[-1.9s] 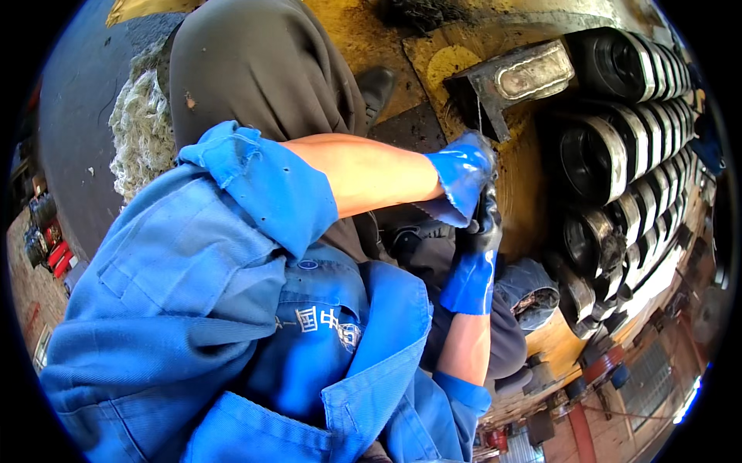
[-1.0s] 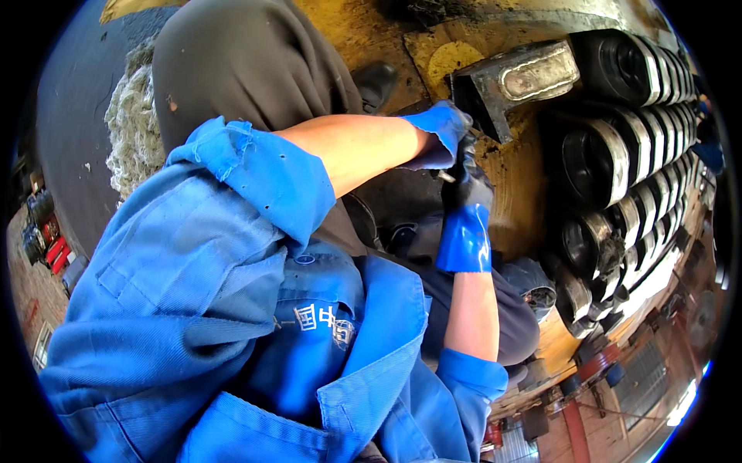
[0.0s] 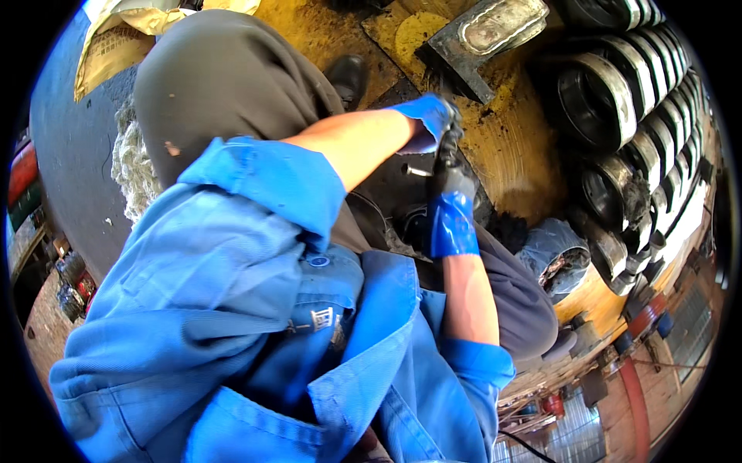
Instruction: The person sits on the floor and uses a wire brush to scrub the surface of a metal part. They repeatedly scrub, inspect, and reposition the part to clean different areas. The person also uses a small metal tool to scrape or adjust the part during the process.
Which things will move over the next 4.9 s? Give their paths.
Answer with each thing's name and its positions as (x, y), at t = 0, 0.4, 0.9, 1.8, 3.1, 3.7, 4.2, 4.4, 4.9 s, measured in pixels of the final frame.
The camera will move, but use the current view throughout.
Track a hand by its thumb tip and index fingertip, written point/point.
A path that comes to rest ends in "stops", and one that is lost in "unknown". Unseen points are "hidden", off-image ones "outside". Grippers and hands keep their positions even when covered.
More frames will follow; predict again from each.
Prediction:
long flat metal scraper with bolt handle: (437, 148) (419, 118) (451, 149) (454, 131) (473, 142) (463, 136) (452, 119) (458, 122) (444, 101)
left hand: (447, 109)/(452, 111) (434, 97)/(440, 95) (467, 120)/(472, 127) (448, 107)/(445, 107) (455, 129)/(457, 127) (452, 126)/(451, 123) (437, 99)/(437, 101) (440, 105)/(445, 115) (426, 93)/(430, 90)
right hand: (442, 169)/(445, 134) (445, 151)/(443, 113) (443, 189)/(457, 152) (456, 138)/(449, 135) (484, 166)/(475, 169) (476, 159)/(469, 162) (465, 134)/(460, 141) (474, 141)/(468, 150) (468, 123)/(464, 140)

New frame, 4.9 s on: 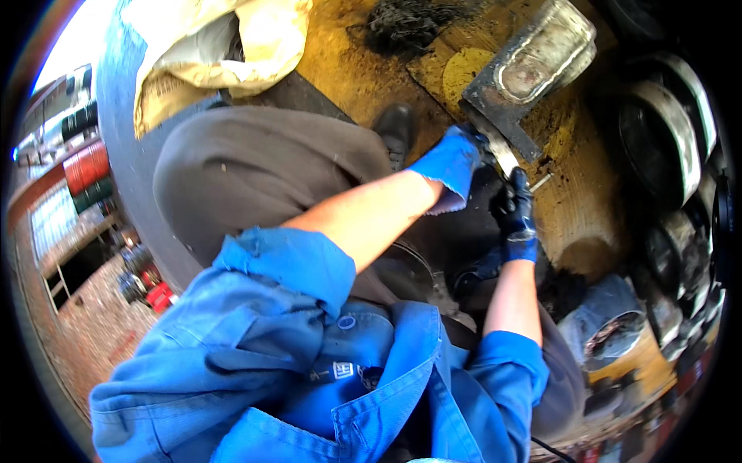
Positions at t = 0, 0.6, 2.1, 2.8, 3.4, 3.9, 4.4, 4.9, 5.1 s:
long flat metal scraper with bolt handle: (500, 150) (518, 165) (520, 185) (511, 172) (513, 197) (486, 147) (501, 158) (453, 136) (459, 140)
left hand: (483, 141)/(487, 137) (507, 149)/(507, 142) (511, 189)/(516, 188) (499, 169)/(501, 165) (499, 152)/(491, 165) outside outside outside outside
right hand: (524, 175)/(519, 195) (536, 184)/(523, 209) (527, 204)/(523, 222) (517, 190)/(512, 205) (517, 219)/(518, 207) (501, 165)/(502, 154) (523, 190)/(517, 177) (461, 151)/(453, 159) (462, 143)/(455, 151)

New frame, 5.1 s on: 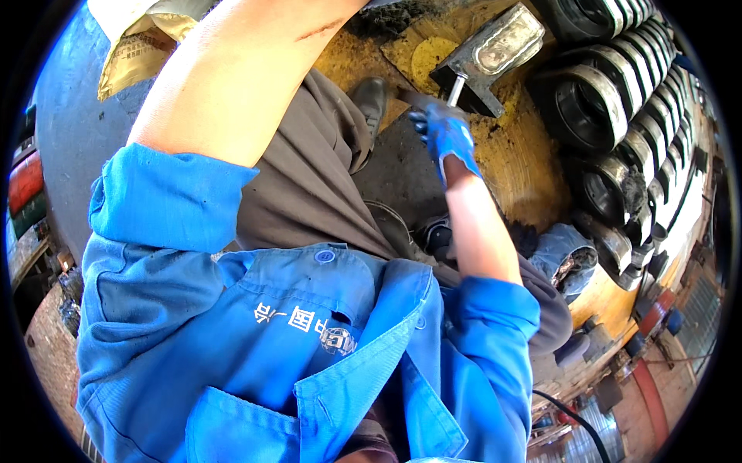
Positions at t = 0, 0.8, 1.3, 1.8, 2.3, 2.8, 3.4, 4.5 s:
long flat metal scraper with bolt handle: (429, 103) (441, 130) (467, 137) (480, 148) (450, 125) (456, 149) (455, 151) (485, 175)
left hand: outside outside outside/(494, 0) outside/(493, 2) outside/(489, 2) outside/(482, 1) outside/(483, 7) (511, 17)/(497, 21)
right hand: (433, 105)/(425, 113) (456, 135)/(448, 148) (475, 140)/(467, 151) (479, 152)/(475, 164) (454, 131)/(449, 135) (468, 159)/(457, 144) (457, 166)/(457, 161) (487, 181)/(490, 174)

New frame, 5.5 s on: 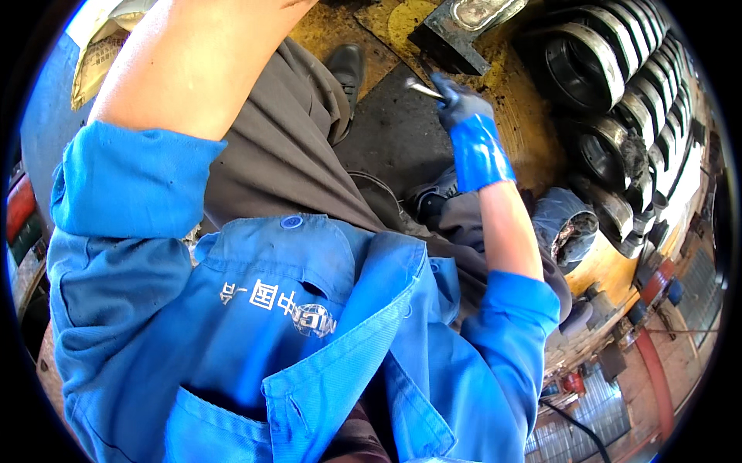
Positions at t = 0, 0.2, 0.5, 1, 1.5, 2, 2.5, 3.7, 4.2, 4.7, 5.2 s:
long flat metal scraper with bolt handle: (431, 86) (435, 78) (470, 100) (489, 101) (479, 99) (498, 97) (488, 59) (479, 58) (495, 82) (529, 99) (623, 126)
left hand: outside outside outside outside outside outside outside outside outside outside (634, 84)/(620, 77)
right hand: (449, 98)/(444, 85) (458, 103)/(456, 99) (481, 120)/(479, 106) (496, 102)/(489, 109) (500, 108)/(492, 112) (511, 101)/(507, 112) (510, 67)/(497, 72) (499, 59)/(487, 58) (514, 88)/(504, 93) (546, 112)/(532, 122) (632, 182)/(625, 191)

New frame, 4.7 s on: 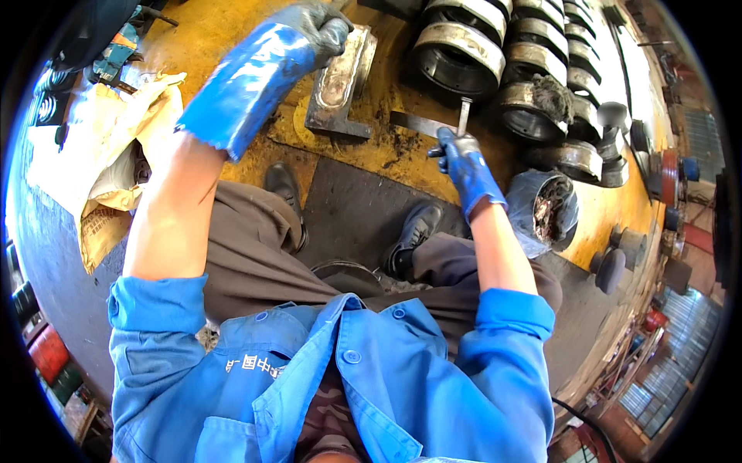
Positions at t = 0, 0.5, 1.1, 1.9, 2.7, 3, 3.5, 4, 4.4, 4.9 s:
long flat metal scraper with bolt handle: (429, 126) (499, 91) (566, 105) (427, 312) (405, 315) (405, 315) hidden hidden hidden hidden
short wide metal scraper: hidden hidden hidden (477, 317) (477, 317) (477, 317) (480, 339) (565, 347) (501, 181) (382, 102)
left hand: (343, 31)/(344, 39) (457, 55)/(453, 57) (469, 54)/(477, 50) (426, 111)/(431, 97) (427, 102)/(422, 95) (420, 118)/(424, 86) (417, 129)/(416, 100) (388, 100)/(391, 85) (371, 96)/(385, 86) (371, 96)/(380, 78)
right hand: (442, 130)/(438, 145) (539, 132)/(536, 145) (611, 160)/(602, 185) (428, 334)/(421, 337) (444, 330)/(452, 334) (456, 315)/(469, 313) (479, 317)/(479, 320) (568, 340)/(572, 330) (498, 173)/(492, 165) (382, 106)/(378, 105)

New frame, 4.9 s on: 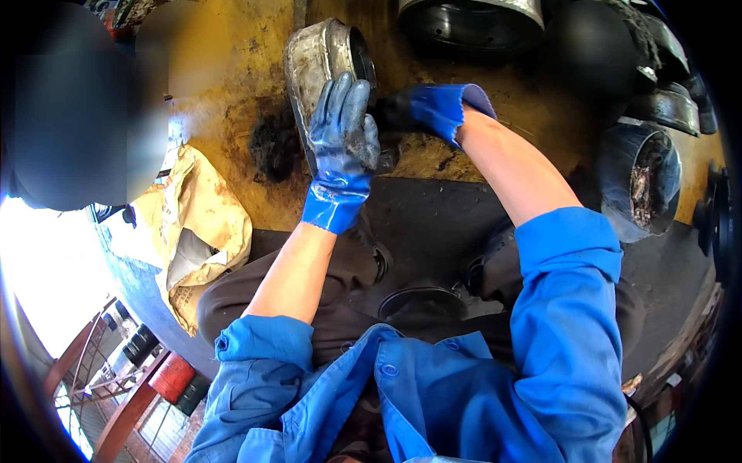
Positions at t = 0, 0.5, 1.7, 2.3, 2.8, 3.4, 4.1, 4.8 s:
short wide metal scraper: (388, 113) (384, 117) (400, 112) (440, 101) (440, 179) (440, 171) (440, 157) (456, 121)
right hand: (396, 113)/(396, 105) (387, 127)/(389, 123) (402, 109)/(399, 120) (441, 106)/(439, 112) (452, 172)/(456, 170) (443, 166)/(455, 169) (432, 165)/(438, 163) (455, 130)/(457, 124)

